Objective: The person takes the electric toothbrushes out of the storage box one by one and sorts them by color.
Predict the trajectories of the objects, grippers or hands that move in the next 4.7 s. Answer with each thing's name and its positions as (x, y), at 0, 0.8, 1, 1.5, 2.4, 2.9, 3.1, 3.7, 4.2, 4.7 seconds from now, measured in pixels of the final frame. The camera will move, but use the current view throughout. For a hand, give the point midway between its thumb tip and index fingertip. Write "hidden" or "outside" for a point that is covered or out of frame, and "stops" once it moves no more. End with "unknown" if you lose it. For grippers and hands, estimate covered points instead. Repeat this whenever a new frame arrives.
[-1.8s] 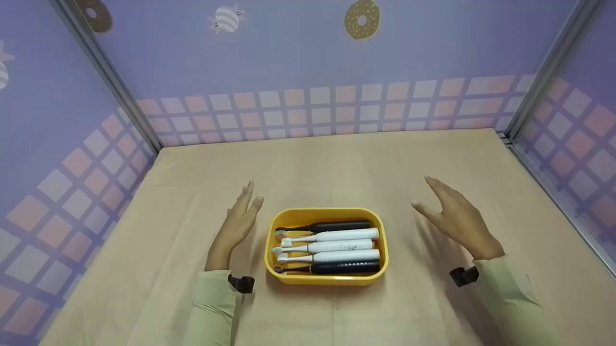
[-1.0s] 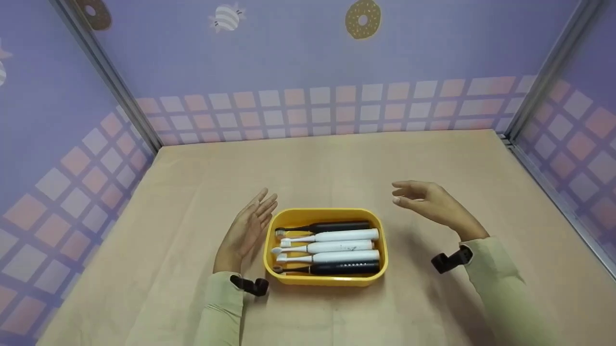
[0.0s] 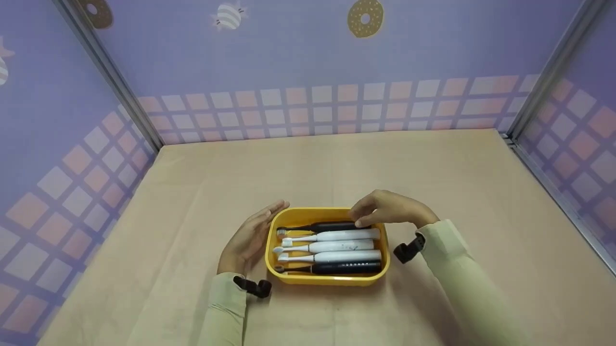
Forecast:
right hand: (350, 217) (328, 231) (324, 234) (314, 241) (313, 241) (317, 241) (316, 241) (315, 241) (314, 242) (326, 245)

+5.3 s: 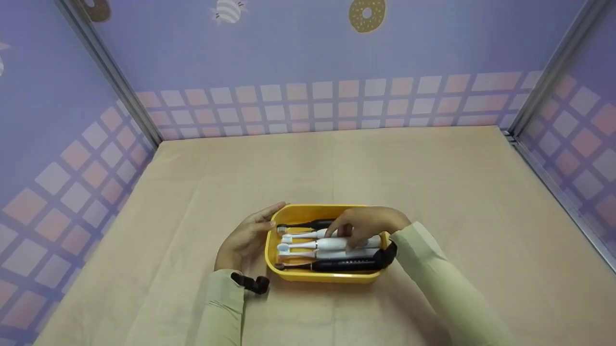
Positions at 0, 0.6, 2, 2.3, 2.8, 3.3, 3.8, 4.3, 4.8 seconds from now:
white electric toothbrush with printed handle: (332, 244) (332, 240) (343, 216) (347, 207) (356, 195) (368, 181) (375, 174) (380, 169) (384, 168)
right hand: (334, 242) (333, 240) (343, 216) (348, 207) (354, 196) (365, 180) (371, 173) (377, 169) (381, 167)

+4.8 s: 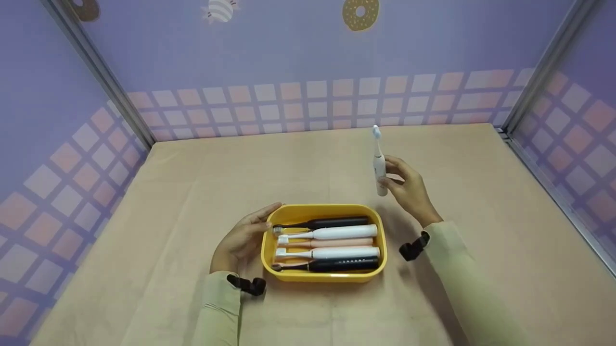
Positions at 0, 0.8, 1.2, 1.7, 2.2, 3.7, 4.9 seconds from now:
right hand: (376, 165) (375, 164) (378, 163) (380, 163) (381, 164) (381, 170) (389, 168)

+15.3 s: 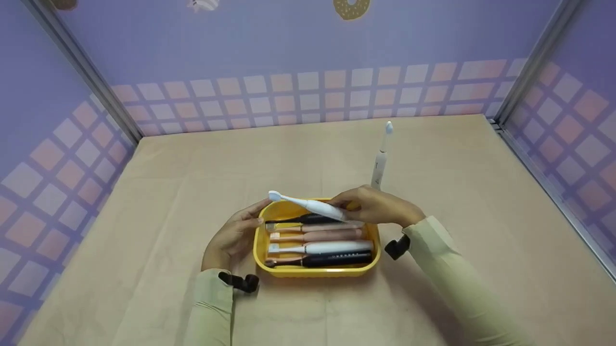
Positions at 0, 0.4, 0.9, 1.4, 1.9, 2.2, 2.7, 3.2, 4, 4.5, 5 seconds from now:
plain white electric toothbrush: (321, 209) (326, 200) (331, 194) (343, 181) (357, 170) (365, 166) (376, 161) (386, 159) (393, 159) (398, 155) (397, 154)
right hand: (332, 209) (335, 202) (339, 198) (347, 189) (357, 179) (365, 176) (374, 171) (383, 169) (390, 167) (393, 163) (393, 160)

